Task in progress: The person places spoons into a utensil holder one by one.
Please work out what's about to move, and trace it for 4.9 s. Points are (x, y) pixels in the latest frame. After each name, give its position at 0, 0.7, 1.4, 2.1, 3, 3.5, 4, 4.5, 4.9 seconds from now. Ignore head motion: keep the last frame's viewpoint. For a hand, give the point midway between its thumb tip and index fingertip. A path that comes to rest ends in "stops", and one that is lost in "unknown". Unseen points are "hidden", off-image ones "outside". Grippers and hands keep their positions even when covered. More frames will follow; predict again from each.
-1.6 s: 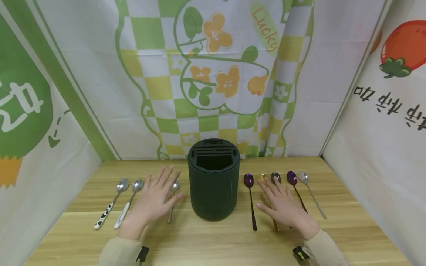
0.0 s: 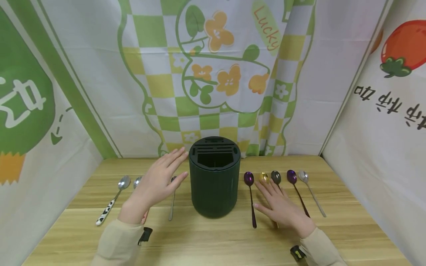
left hand: (183, 163) (189, 158) (193, 156) (197, 156) stops

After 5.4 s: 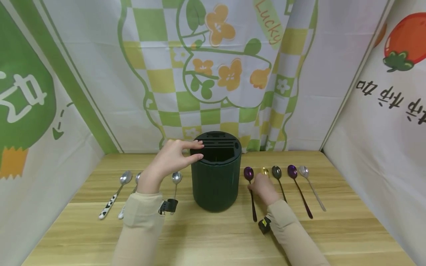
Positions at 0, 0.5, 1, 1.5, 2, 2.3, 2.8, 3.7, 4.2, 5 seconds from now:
purple long-handled spoon: (252, 194) (252, 194) (252, 193) (252, 194) (251, 194) (251, 194) (249, 192) (249, 186) (249, 180) (249, 171)
right hand: (244, 186) (245, 186) (245, 186) (245, 185) (245, 186) (244, 186) (244, 185) (243, 179) (241, 171) (242, 162)

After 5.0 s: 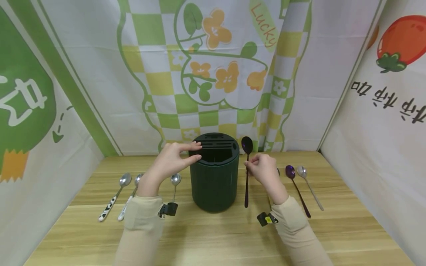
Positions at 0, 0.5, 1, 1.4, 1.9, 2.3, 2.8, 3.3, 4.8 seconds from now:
purple long-handled spoon: (247, 171) (248, 168) (249, 163) (250, 159) (251, 154) (253, 149) (252, 144) (251, 139) (244, 117)
right hand: (240, 163) (241, 159) (243, 155) (244, 151) (245, 146) (246, 142) (245, 137) (245, 133) (238, 113)

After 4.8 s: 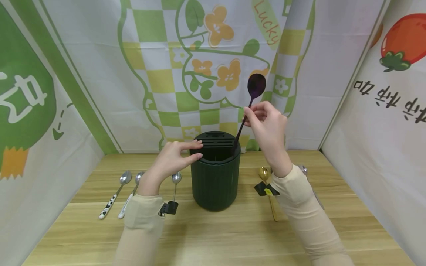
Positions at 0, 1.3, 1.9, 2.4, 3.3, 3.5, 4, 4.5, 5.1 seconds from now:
purple long-handled spoon: (246, 116) (234, 123) (233, 128) (234, 129) (235, 129) (235, 130) (235, 131) stops
right hand: (240, 111) (229, 118) (228, 122) (228, 125) (228, 131) (227, 132) (227, 133) (226, 136) (226, 138)

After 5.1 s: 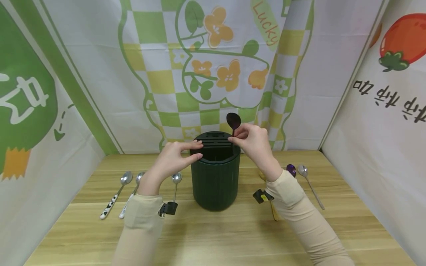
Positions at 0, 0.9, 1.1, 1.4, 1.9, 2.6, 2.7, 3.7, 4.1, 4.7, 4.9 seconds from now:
purple long-handled spoon: (233, 134) (212, 148) stops
gold long-handled spoon: (272, 206) (272, 206) (272, 206) (272, 206) (272, 206) (272, 206) (272, 206) (272, 206) (272, 206) (271, 193) (270, 193)
right hand: (226, 138) (231, 138) (236, 138) (241, 143) (249, 155) (256, 167) (257, 168) (259, 182) stops

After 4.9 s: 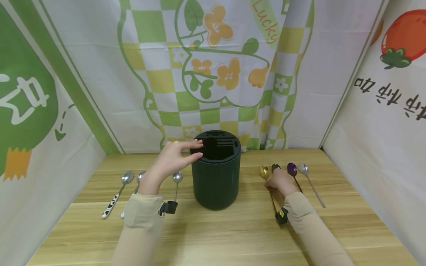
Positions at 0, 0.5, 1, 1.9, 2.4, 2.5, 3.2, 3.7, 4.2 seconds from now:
gold long-handled spoon: (270, 192) (270, 192) (270, 191) (269, 184) (268, 180) (268, 179) (264, 169) (263, 164) (261, 158)
right hand: (262, 181) (262, 181) (260, 183) (260, 178) (260, 173) (259, 171) (255, 162) (254, 157) (252, 150)

